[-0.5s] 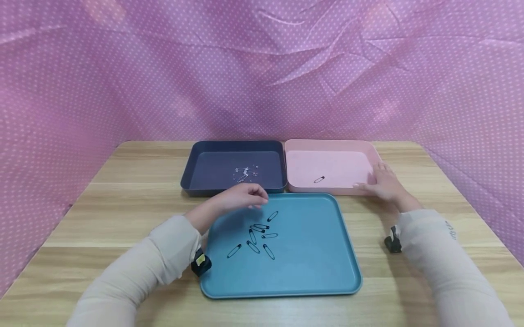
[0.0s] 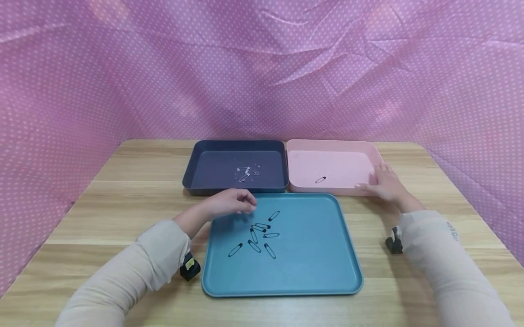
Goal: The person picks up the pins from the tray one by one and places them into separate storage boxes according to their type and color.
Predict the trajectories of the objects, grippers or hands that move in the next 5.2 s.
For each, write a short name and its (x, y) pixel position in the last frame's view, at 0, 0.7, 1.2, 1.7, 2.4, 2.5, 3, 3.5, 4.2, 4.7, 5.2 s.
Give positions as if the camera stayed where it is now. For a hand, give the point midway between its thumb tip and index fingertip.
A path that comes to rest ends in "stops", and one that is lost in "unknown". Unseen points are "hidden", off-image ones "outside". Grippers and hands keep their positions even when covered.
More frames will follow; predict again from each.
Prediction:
black safety pin: (235, 250) (235, 250) (235, 250) (236, 248) (238, 250) (238, 249) (237, 243) (246, 219) (269, 196) (288, 181) (302, 171)
left hand: (252, 206) (244, 220) (239, 232) (233, 248) (229, 250) (228, 250) (228, 246) (240, 220) (266, 197) (281, 183) (297, 174)

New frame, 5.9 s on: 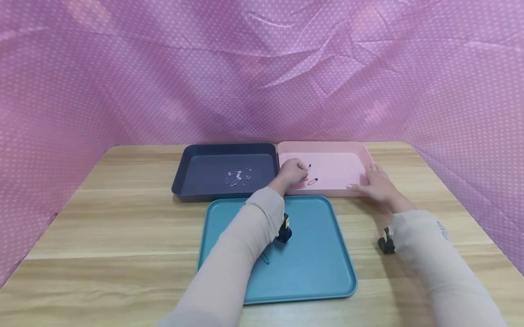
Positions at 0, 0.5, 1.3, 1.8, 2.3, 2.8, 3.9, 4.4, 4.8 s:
left hand: (303, 173) (304, 176) (303, 174) (305, 171) (302, 174) (288, 186) (264, 213) (262, 220) (261, 221)

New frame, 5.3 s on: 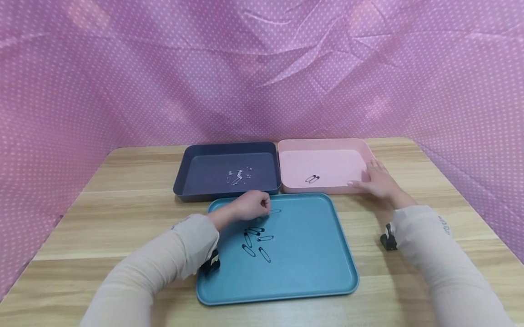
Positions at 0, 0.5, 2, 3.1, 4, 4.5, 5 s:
black safety pin: (274, 212) (289, 190) (314, 170) (313, 174) stops
left hand: (266, 212) (282, 192) (307, 170) (304, 170) (302, 173) (297, 187) (282, 199)

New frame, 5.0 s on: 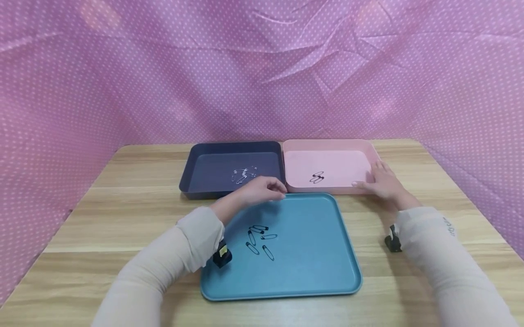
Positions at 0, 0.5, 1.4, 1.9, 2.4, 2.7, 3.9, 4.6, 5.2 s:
black safety pin: (261, 227) (261, 227) (261, 227) (261, 225) (262, 225) (262, 225) (298, 184) (316, 172) (320, 171)
left hand: (282, 193) (268, 202) (258, 219) (255, 219) (254, 223) (254, 222) (292, 181) (309, 170) (313, 169)

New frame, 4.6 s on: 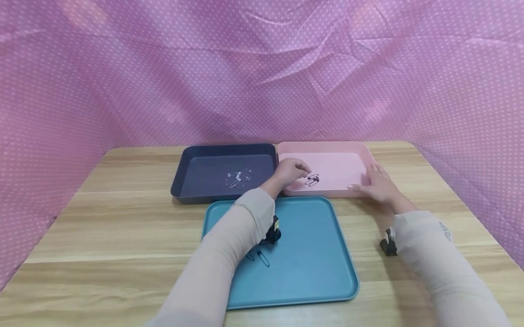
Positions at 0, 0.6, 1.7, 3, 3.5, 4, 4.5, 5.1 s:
left hand: (304, 173) (308, 172) (308, 166) (292, 189) (269, 206) (256, 223) (249, 235) (247, 235)

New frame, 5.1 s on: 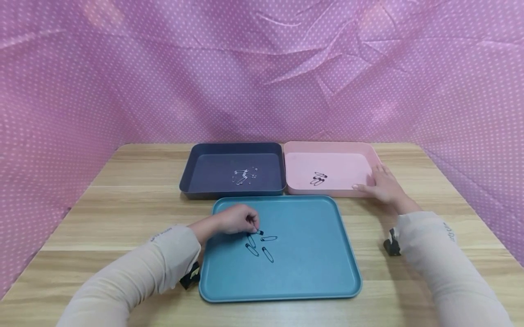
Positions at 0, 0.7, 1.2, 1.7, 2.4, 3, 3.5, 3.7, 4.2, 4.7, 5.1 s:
black safety pin: (257, 232) (269, 201) (296, 183) (310, 172) stops
left hand: (252, 230) (264, 201) (291, 185) (304, 175) (310, 170) (307, 170) (311, 164) (311, 163) (302, 160) (288, 170) (276, 181)

